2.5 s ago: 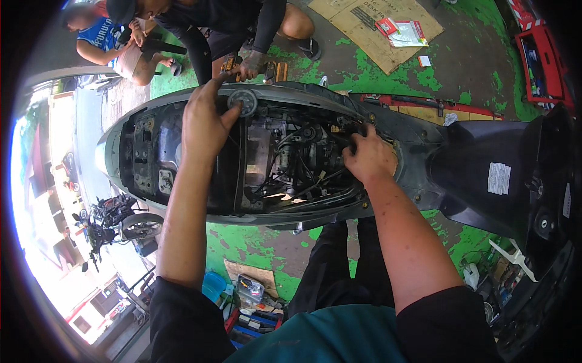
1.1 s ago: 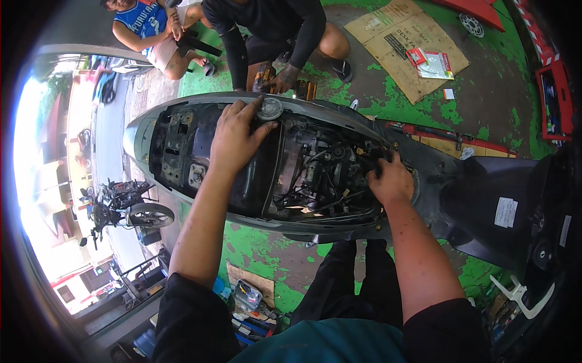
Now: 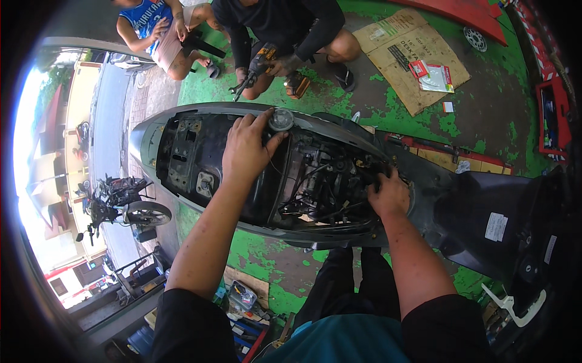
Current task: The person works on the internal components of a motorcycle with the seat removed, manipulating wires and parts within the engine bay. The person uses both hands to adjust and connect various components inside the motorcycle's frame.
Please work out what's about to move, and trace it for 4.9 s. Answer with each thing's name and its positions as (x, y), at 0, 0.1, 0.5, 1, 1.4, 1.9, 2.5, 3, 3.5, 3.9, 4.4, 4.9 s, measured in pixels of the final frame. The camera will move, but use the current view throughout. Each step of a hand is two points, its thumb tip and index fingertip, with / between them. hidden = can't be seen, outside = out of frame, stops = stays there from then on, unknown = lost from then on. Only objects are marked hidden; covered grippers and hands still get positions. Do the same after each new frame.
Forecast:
round gray and black wired component: (281, 121) (281, 121) (280, 122) (280, 117) (266, 110) (263, 111) (257, 110) (261, 114) (271, 116) (277, 116) hidden hidden
left hand: (283, 134)/(270, 109) (283, 135)/(270, 109) (283, 135)/(270, 111) (280, 129)/(271, 109) (267, 123)/(253, 103) (261, 119)/(259, 103) (257, 121)/(251, 102) (260, 127)/(258, 106) (273, 130)/(267, 107) (276, 126)/(269, 105) (282, 117)/(273, 96) (283, 123)/(271, 104)

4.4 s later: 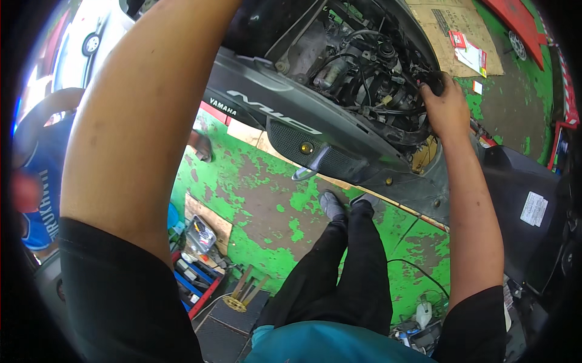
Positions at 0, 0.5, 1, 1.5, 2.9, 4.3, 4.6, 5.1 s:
round gray and black wired component: hidden hidden hidden outside (344, 28) (321, 24) stops
left hand: outside outside (352, 120)/(354, 97) outside (353, 47)/(344, 23) (325, 33)/(326, 37) (324, 29)/(325, 34) (324, 27)/(318, 31)
right hand: (426, 86)/(438, 74) (426, 84)/(439, 74) (423, 85)/(439, 77) (422, 86)/(437, 78) (420, 90)/(432, 84) (415, 92)/(429, 82) stops

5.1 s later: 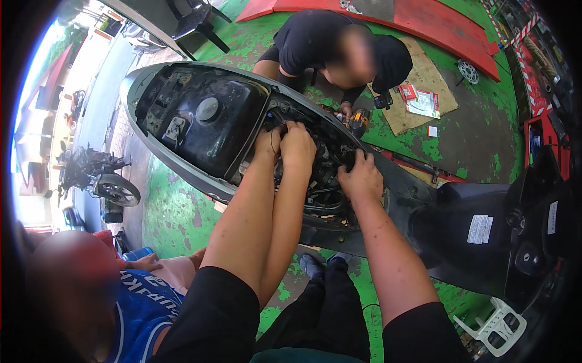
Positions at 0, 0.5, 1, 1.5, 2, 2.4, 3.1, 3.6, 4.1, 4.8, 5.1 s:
left hand: (278, 123)/(276, 126) (278, 120)/(271, 126) (283, 113)/(279, 123) (288, 114)/(277, 120) (287, 114)/(277, 121) (285, 113)/(275, 123) (280, 113)/(285, 120) (283, 121)/(278, 119) (291, 118)/(283, 118) (290, 123)/(281, 124) (228, 104)/(226, 95)

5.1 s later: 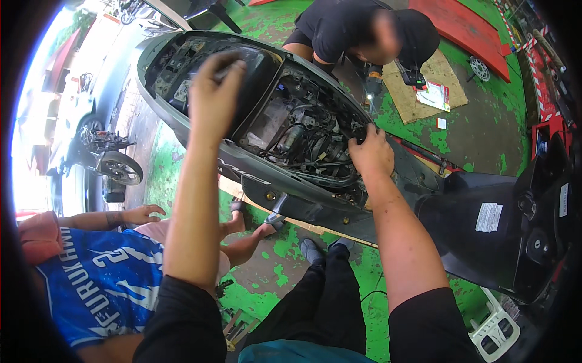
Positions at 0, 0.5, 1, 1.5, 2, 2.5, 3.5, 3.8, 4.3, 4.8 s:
red and black wires with ring terminals: hidden hidden hidden hidden (375, 141) (377, 142) (405, 119) (412, 121) stops
left hand: (241, 64)/(239, 57) (211, 74)/(198, 64) (250, 39)/(225, 30) (242, 44)/(222, 39) (242, 45)/(228, 39) (228, 47)/(216, 41) (220, 45)/(205, 39) (215, 47)/(199, 39) (218, 44)/(200, 38) (220, 44)/(200, 37)
right hand: (355, 140)/(371, 131) (356, 141)/(372, 130) (358, 141)/(380, 119) (359, 142)/(384, 126) (393, 156)/(404, 141) (385, 152)/(386, 153) (415, 122)/(410, 118) (425, 128)/(416, 121) (426, 126)/(414, 116) (423, 122)/(410, 118)

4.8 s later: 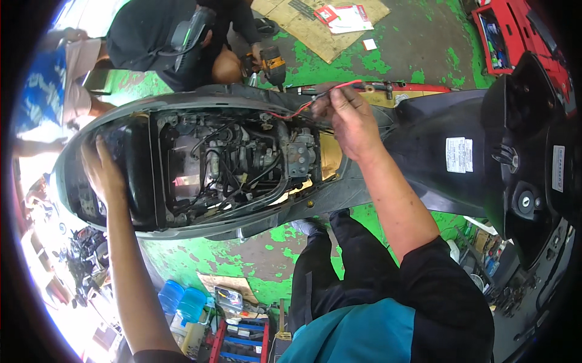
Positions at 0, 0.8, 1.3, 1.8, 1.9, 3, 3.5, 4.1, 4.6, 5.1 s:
red and black wires with ring terminals: (318, 98) (320, 96) (316, 90) (320, 94) (314, 91) (275, 106) stops
left hand: (97, 139)/(82, 141) (100, 137)/(89, 137) (101, 137)/(91, 136) (101, 137)/(92, 136) (101, 138)/(91, 136) (102, 134)/(92, 136) (103, 133)/(95, 134) (105, 135)/(100, 132) unknown
right hand: (333, 91)/(316, 90) (339, 87)/(330, 88) (344, 75)/(338, 74) (354, 77)/(348, 75) (348, 70)/(341, 69) (266, 188)/(256, 170) (253, 192)/(238, 171) (234, 187)/(223, 173) (223, 201)/(222, 196) (201, 185)/(205, 182)

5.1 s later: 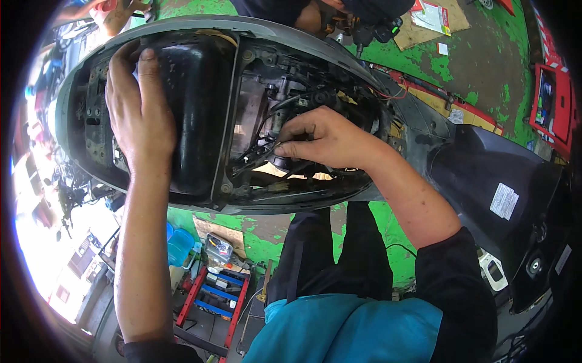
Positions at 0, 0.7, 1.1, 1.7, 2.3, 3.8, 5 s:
black rubber hose: (307, 165) (307, 165) (307, 165) (327, 125) (304, 170) (294, 143) (294, 143)
right hand: (280, 154)/(280, 149) (346, 159)/(337, 142) (338, 170)/(327, 155) (333, 139)/(351, 136) (303, 172)/(299, 156) (363, 79)/(358, 68) (307, 135)/(311, 127)

